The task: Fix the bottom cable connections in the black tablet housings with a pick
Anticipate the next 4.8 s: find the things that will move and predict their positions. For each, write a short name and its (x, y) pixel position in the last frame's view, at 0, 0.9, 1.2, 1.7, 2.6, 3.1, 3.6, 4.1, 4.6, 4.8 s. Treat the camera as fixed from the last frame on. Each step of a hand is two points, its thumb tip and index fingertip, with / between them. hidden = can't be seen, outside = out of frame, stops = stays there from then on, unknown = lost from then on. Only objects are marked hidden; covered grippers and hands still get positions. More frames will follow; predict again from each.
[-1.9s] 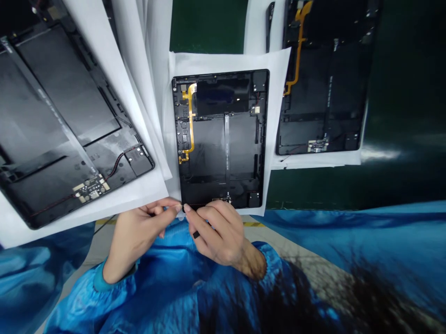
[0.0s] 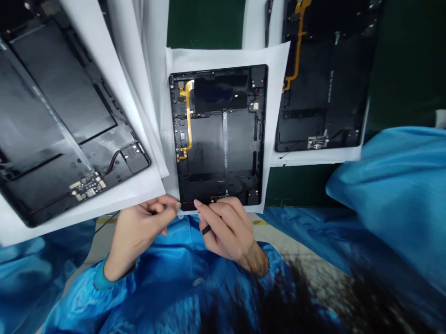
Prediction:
black plastic pick: (206, 229) (207, 231) (206, 230) (214, 231) (219, 232) (224, 235) (241, 231) (235, 229) (236, 226) (240, 223)
left hand: (179, 205)/(176, 208) (184, 203)/(177, 208) (185, 201)/(177, 209) (185, 209)/(194, 202) (191, 212)/(204, 199) (193, 211)/(205, 199) stops
right hand: (208, 218)/(195, 203) (208, 218)/(194, 205) (204, 220)/(194, 207) (211, 217)/(202, 205) (215, 214)/(207, 206) (222, 218)/(215, 203) (231, 232)/(222, 218) (218, 214)/(212, 211) (222, 209)/(213, 206) (224, 209)/(215, 208)

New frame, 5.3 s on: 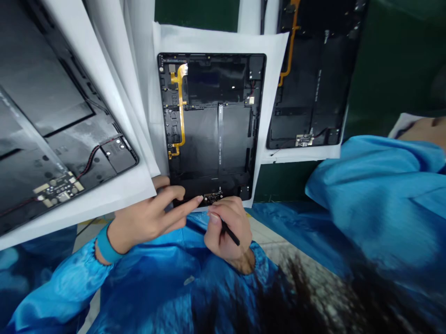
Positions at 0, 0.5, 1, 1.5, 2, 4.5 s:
black plastic pick: (227, 229) (209, 236) (200, 232) (207, 224) (205, 225) (233, 206)
left hand: (188, 211)/(198, 198) (161, 216)/(173, 207) (166, 211)/(174, 206) (168, 206)/(173, 207) (166, 207)/(176, 209) unknown
right hand: (211, 214)/(205, 212) (193, 222)/(187, 216) (186, 217)/(177, 212) (192, 210)/(181, 211) (189, 211)/(181, 211) (217, 198)/(212, 204)

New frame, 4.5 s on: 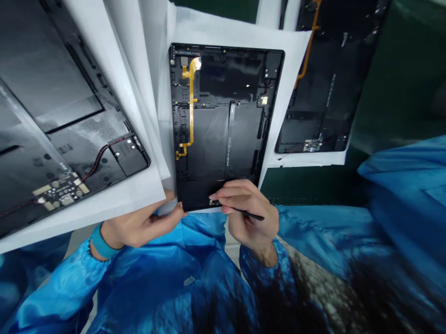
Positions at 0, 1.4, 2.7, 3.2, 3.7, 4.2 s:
black plastic pick: (242, 211) (213, 224) (238, 215) (240, 213) (241, 220) (216, 235)
right hand: (225, 202)/(220, 208) (196, 213)/(189, 211) (222, 200)/(212, 206) (224, 201)/(217, 208) (224, 206)/(217, 208) (208, 216)/(204, 219)

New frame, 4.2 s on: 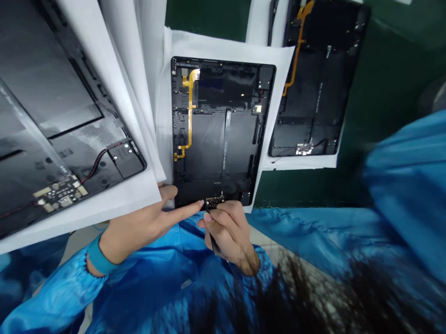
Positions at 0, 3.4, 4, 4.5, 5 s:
black tablet housing on white foam sheet: (221, 132) outside stops
black tablet housing on white foam sheet: (318, 77) (357, 74) (342, 82) (266, 134) (214, 145)
black plastic pick: (212, 237) (317, 161) (327, 159) (244, 235) (219, 233)
left hand: (172, 204)/(199, 202) (236, 217)/(243, 201) (233, 197)/(241, 188) (222, 225)/(244, 192) (183, 221)/(190, 229)
right hand: (204, 218)/(200, 222) (297, 171)/(308, 150) (330, 160)/(310, 157) (246, 221)/(230, 218) (222, 220)/(205, 218)

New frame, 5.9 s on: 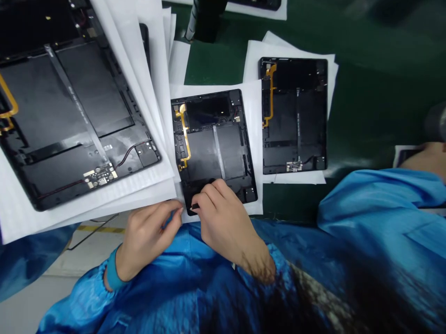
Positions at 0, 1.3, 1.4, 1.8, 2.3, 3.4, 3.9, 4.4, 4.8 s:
black plastic pick: (196, 206) (198, 212) (197, 211) (199, 211) (206, 213) (200, 213) (200, 213) (200, 214) (199, 210)
left hand: (178, 209)/(181, 208) (183, 208)/(182, 214) (183, 208)/(182, 214) (183, 208)/(182, 214) (182, 209)/(181, 213) (185, 216)/(188, 211) (188, 216)/(189, 216) (188, 213)/(187, 213) (180, 207)/(180, 210)
right hand: (202, 204)/(196, 207) (197, 210)/(189, 212) (197, 210)/(190, 211) (197, 207)/(190, 212) (203, 211)/(193, 208) (202, 210)/(194, 216) (201, 209)/(194, 214) (198, 212)/(194, 215) (196, 210)/(193, 212)

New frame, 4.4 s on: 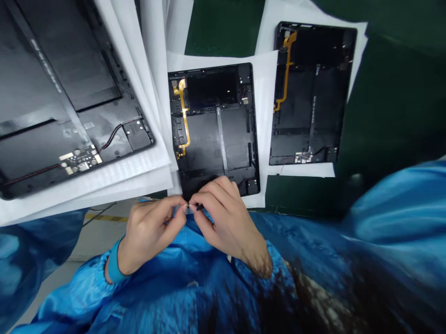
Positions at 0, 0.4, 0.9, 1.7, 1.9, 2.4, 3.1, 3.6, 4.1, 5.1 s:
black plastic pick: (199, 207) (198, 203) (198, 201) (197, 199) (198, 200) (198, 199) (200, 201) (200, 201) (208, 203) (222, 214)
left hand: (186, 205)/(184, 205) (177, 199)/(177, 202) (176, 199)/(178, 204) (174, 198)/(179, 203) (178, 198)/(179, 202) (179, 195)/(181, 205) (185, 199)/(182, 204) stops
right hand: (196, 205)/(193, 208) (195, 202)/(191, 204) (196, 201)/(191, 204) (193, 198)/(190, 200) (192, 198)/(191, 201) (191, 197)/(190, 200) (195, 199)/(192, 202) (197, 199)/(193, 201) (204, 202)/(195, 199) (216, 208)/(208, 202)

